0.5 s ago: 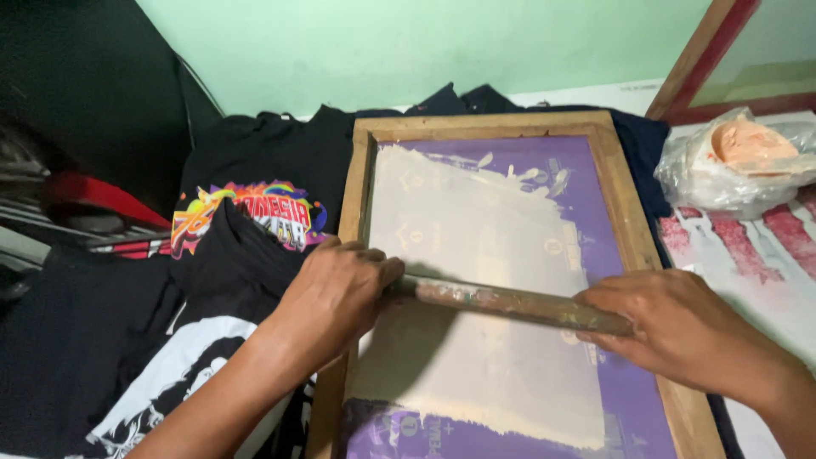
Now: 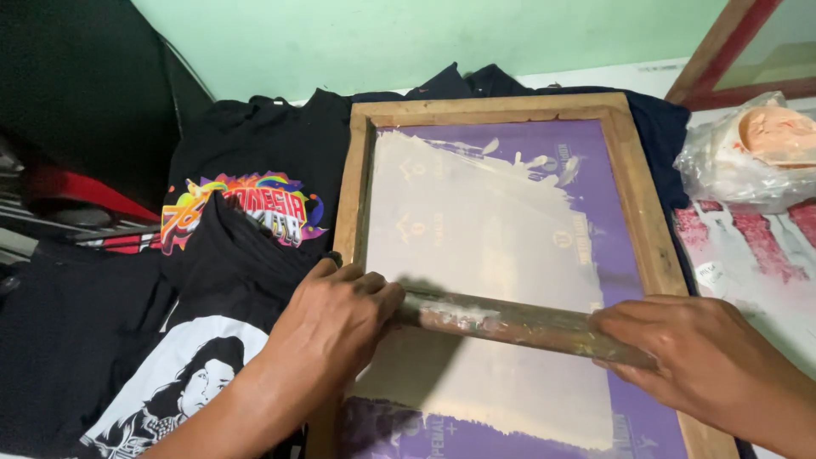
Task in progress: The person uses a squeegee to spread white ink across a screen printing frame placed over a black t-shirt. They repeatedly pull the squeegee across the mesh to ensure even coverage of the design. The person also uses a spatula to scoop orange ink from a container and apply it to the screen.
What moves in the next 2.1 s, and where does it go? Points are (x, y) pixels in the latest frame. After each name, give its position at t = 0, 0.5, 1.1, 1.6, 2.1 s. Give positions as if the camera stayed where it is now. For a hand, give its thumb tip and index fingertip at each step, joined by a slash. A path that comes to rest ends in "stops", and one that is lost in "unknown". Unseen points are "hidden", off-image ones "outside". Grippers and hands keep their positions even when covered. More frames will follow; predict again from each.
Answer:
wooden squeegee: (520, 326) (520, 342) (522, 443) (562, 277) (528, 185)
left hand: (390, 311)/(385, 312) (381, 334)/(388, 331) (381, 413)/(381, 417) (417, 208)/(426, 211) (422, 126)/(441, 127)
right hand: (614, 362)/(597, 336) (619, 389)/(594, 353) outside/(645, 458) (644, 351)/(640, 318) (599, 242)/(618, 231)

